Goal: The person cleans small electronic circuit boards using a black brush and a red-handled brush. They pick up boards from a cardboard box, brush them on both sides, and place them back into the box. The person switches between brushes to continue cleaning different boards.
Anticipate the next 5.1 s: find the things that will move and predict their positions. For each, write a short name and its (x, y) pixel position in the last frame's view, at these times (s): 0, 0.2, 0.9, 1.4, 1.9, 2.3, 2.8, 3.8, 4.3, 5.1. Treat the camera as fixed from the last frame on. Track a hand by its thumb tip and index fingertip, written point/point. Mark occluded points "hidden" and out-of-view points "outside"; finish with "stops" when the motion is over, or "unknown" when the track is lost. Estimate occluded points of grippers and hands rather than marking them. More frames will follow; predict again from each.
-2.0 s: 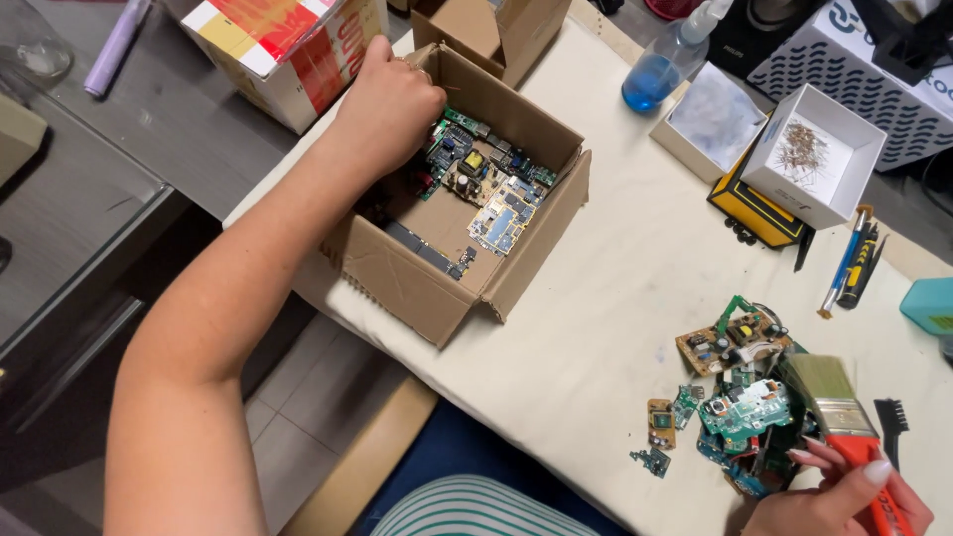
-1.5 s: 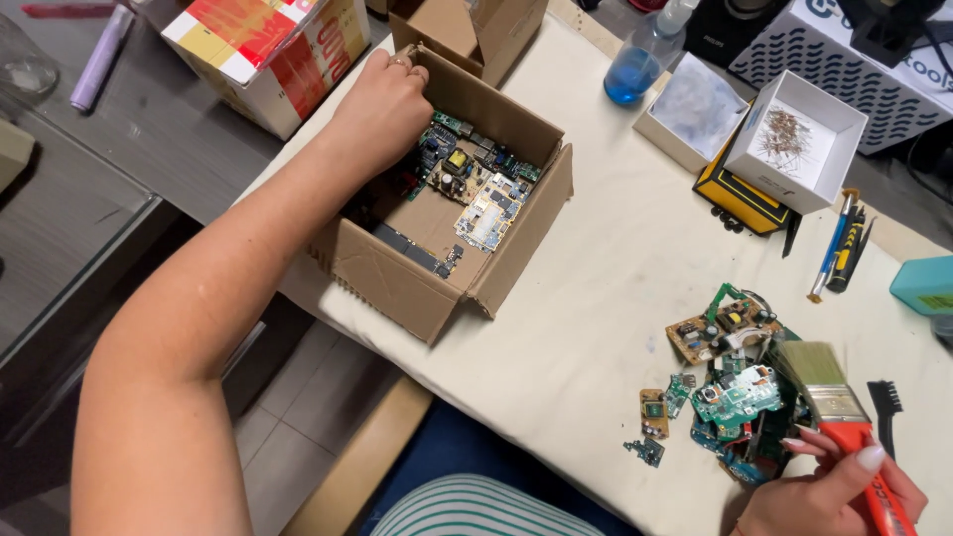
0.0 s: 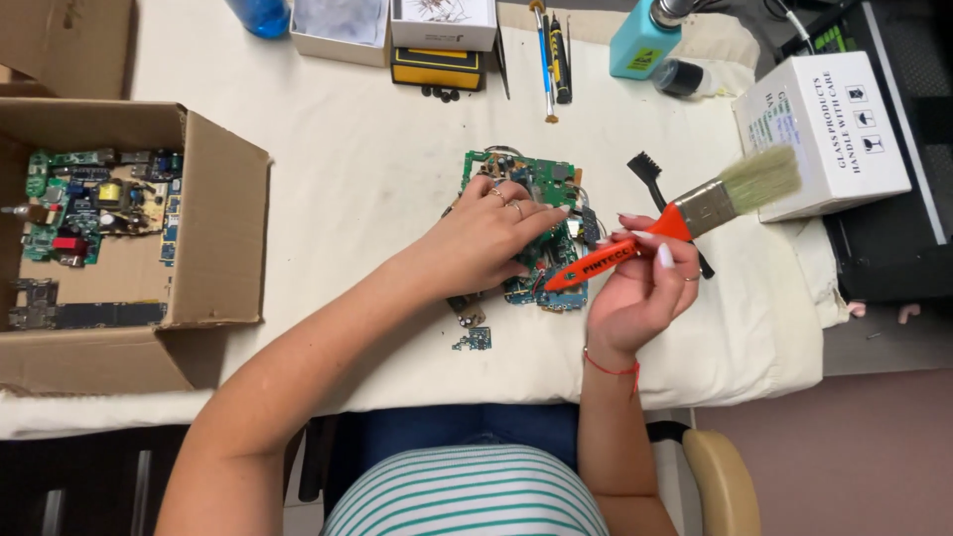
red-handled paintbrush: (670, 225) (667, 231) (719, 210) (674, 207) stops
small black brush: (660, 201) (660, 201) (660, 201) (668, 206) (630, 145) (521, 182) (520, 184) (499, 197) (508, 195) (488, 210)
green circuit board with orange components: (525, 247) (525, 247) (527, 233) (493, 199) (455, 191) (447, 187) (455, 189) (430, 167) (441, 179) (432, 160)
left hand: (521, 269)/(557, 217) (500, 283)/(552, 208) (512, 258)/(550, 190) (491, 236)/(472, 153) (460, 214)/(459, 142) (444, 202)/(447, 140) (447, 169)/(466, 143) (414, 150)/(428, 116) (427, 157)/(444, 127) (412, 150)/(421, 117)
right hand: (663, 256)/(643, 247) (666, 250)/(641, 257) (704, 227)/(721, 221) (670, 222)/(684, 222) (649, 169)/(640, 175) (536, 199)/(524, 167) (539, 197)/(520, 163) (517, 214)/(500, 181) (523, 212)/(509, 180) (504, 228)/(488, 197)

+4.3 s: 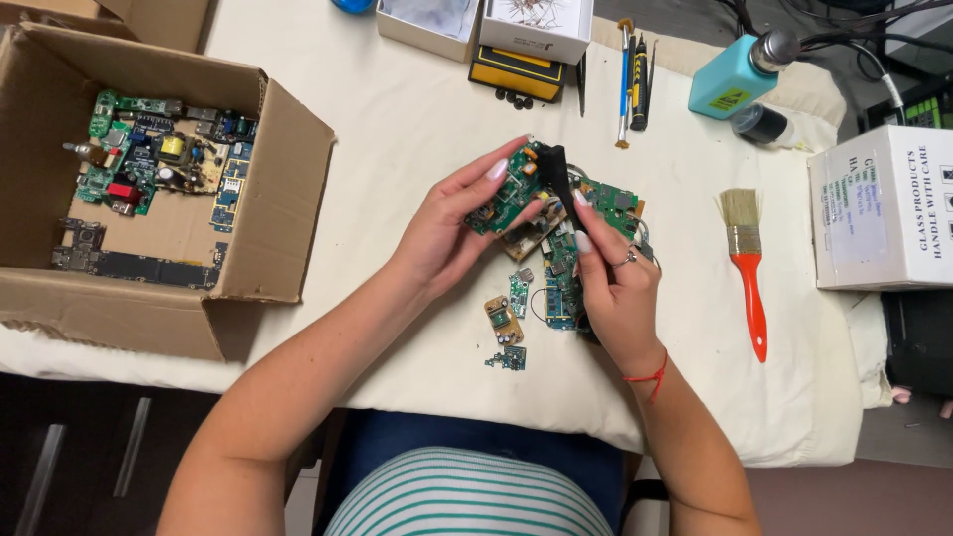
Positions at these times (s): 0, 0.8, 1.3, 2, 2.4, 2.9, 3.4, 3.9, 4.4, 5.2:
small black brush: (575, 219) (550, 230) (550, 231) (536, 247) (552, 234) (572, 226) (556, 230) (565, 230) (558, 230) (546, 238)
green circuit board with orange components: (509, 191) (502, 170) (502, 169) (495, 158) (503, 166) (516, 186) (511, 179) (527, 208) (526, 199) (516, 179)
left hand: (506, 169)/(526, 139) (489, 157)/(502, 124) (487, 159)/(502, 125) (475, 148)/(489, 113) (487, 155)/(503, 120) (509, 173)/(527, 140) (494, 163)/(518, 132) (522, 191)/(544, 159) (515, 185)/(536, 151) (497, 168)/(519, 134)
right hand: (587, 239)/(581, 205) (563, 252)/(554, 218) (566, 254)/(556, 224) (551, 267)/(537, 239) (564, 254)/(553, 224) (581, 248)/(576, 218) (570, 256)/(561, 228) (574, 253)/(569, 221) (571, 256)/(563, 225) (563, 261)/(552, 230)

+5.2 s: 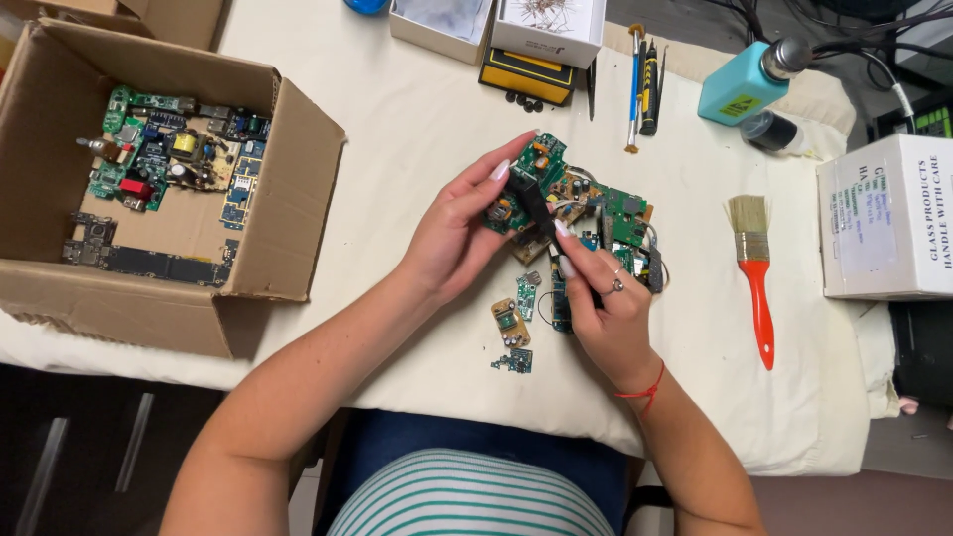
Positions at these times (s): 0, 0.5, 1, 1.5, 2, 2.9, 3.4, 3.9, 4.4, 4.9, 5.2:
small black brush: (554, 241) (549, 252) (547, 249) (532, 257) (546, 247) (541, 254) (562, 246) (575, 235) (548, 249) (583, 228) (597, 225)
green circuit board with orange components: (526, 182) (529, 190) (515, 167) (510, 158) (518, 169) (518, 173) (515, 171) (533, 197) (519, 171) (523, 183) (527, 182)
left hand: (507, 171)/(529, 138) (514, 172)/(538, 145) (495, 154)/(519, 122) (486, 152)/(508, 113) (494, 164)/(517, 125) (493, 166)/(512, 116) (493, 164)/(515, 118) (517, 188)/(542, 145) (496, 167)/(518, 121) (504, 173)/(528, 132) (502, 170)/(528, 134)
right hand: (570, 264)/(560, 233) (564, 271)/(551, 242) (569, 269)/(553, 242) (553, 283)/(536, 254) (569, 272)/(552, 244) (566, 278)/(546, 252) (584, 266)/(566, 241) (591, 257)/(581, 226) (569, 273)/(554, 246) (598, 252)/(590, 225) (609, 249)/(605, 221)

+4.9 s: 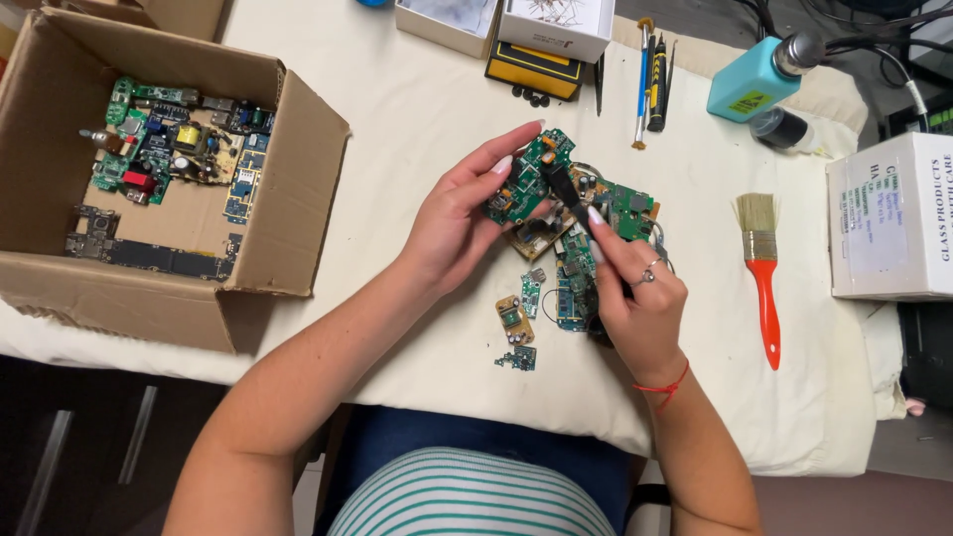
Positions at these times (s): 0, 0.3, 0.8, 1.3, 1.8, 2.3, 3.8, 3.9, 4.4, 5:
small black brush: (588, 225) (603, 221) (611, 218) (613, 218) (607, 228) (601, 233) (603, 249) (601, 245) (588, 262) (589, 249)
green circuit board with orange components: (529, 179) (532, 178) (536, 183) (541, 186) (550, 194) (559, 212) (537, 155) (537, 164) (525, 163) (524, 158)
left hand: (509, 168)/(534, 126) (507, 165)/(534, 129) (514, 164)/(541, 139) (519, 169)/(545, 143) (537, 184)/(560, 152) (554, 214)/(565, 166) (515, 169)/(544, 129) (523, 186)/(548, 135) (525, 210)/(543, 133) (527, 207)/(542, 129)
right hand: (603, 249)/(595, 222) (614, 246)/(611, 217) (622, 239)/(620, 211) (620, 240)/(620, 210) (618, 249)/(619, 216) (611, 253)/(610, 220) (617, 266)/(610, 237) (616, 264)/(608, 234) (597, 275)/(589, 251) (598, 265)/(593, 239)

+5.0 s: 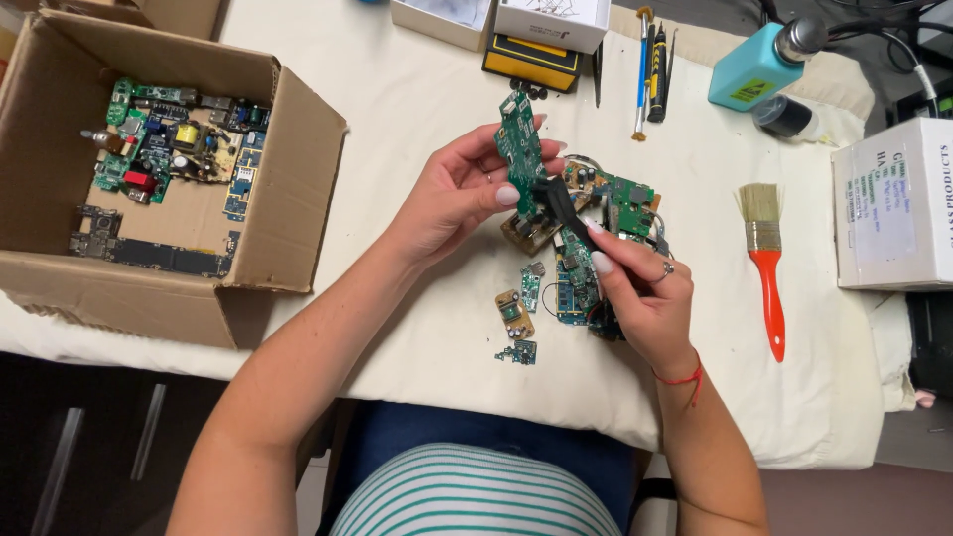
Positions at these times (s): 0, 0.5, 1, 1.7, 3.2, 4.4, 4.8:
small black brush: (588, 243) (593, 236) (615, 231) (626, 223) (612, 235) (580, 247) (587, 243)
green circuit board with orange components: (520, 152) (522, 148) (545, 175) (557, 213) (560, 221) (542, 179) (533, 178)
left hand: (523, 200)/(537, 122) (519, 189)/(540, 125) (534, 199)/(562, 166) (537, 226)/(579, 208) (547, 227)/(575, 202) (532, 208)/(557, 170) (530, 217)/(555, 150)
right hand: (598, 258)/(592, 232) (603, 252)/(598, 226) (624, 246)/(624, 217) (638, 243)/(641, 215) (622, 254)/(622, 227) (595, 266)/(588, 240) (596, 260)/(591, 234)

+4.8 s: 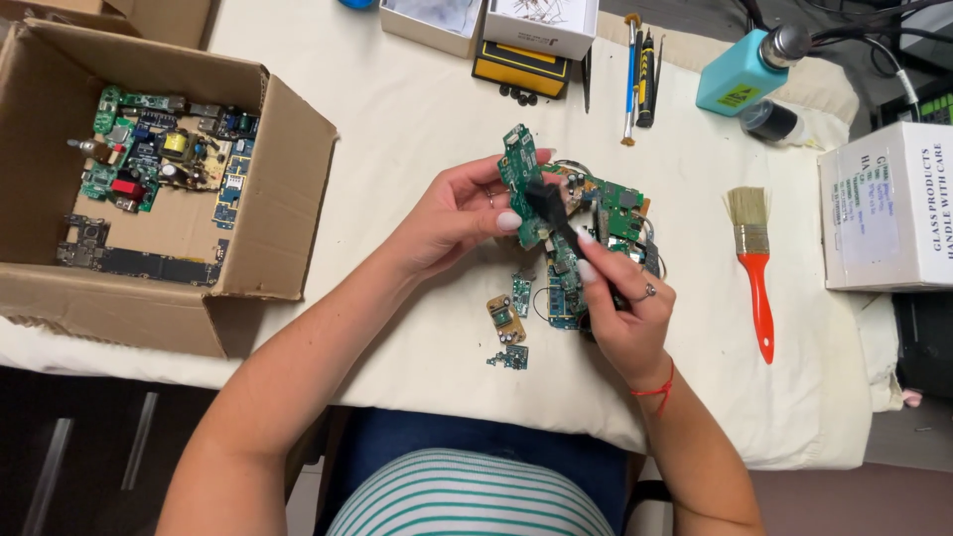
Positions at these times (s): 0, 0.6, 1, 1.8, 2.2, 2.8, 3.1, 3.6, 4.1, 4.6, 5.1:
small black brush: (576, 249) (579, 246) (583, 243) (589, 237) (590, 235) (580, 252) (579, 259) (604, 233) (578, 262) (608, 225) (609, 225)
green circuit board with orange components: (523, 185) (513, 180) (516, 184) (530, 200) (534, 198) (541, 210) (545, 215) (546, 224) (545, 215) (543, 218) (530, 218)
left hand: (519, 224)/(544, 157) (515, 229)/(535, 153) (517, 232)/(537, 155) (521, 245)/(543, 182) (531, 236)/(557, 178) (534, 248)/(558, 187) (535, 253)/(561, 196) (536, 260)/(567, 209) (535, 254)/(560, 192) (532, 251)/(561, 200) (506, 218)/(552, 181)
right hand: (586, 266)/(580, 240) (589, 263)/(585, 239) (592, 260)/(587, 236) (599, 256)/(593, 229) (599, 251)/(594, 223) (590, 271)/(588, 243) (584, 277)/(585, 253) (613, 252)/(617, 224) (585, 278)/(585, 255) (618, 244)/(617, 213) (618, 243)/(618, 211)

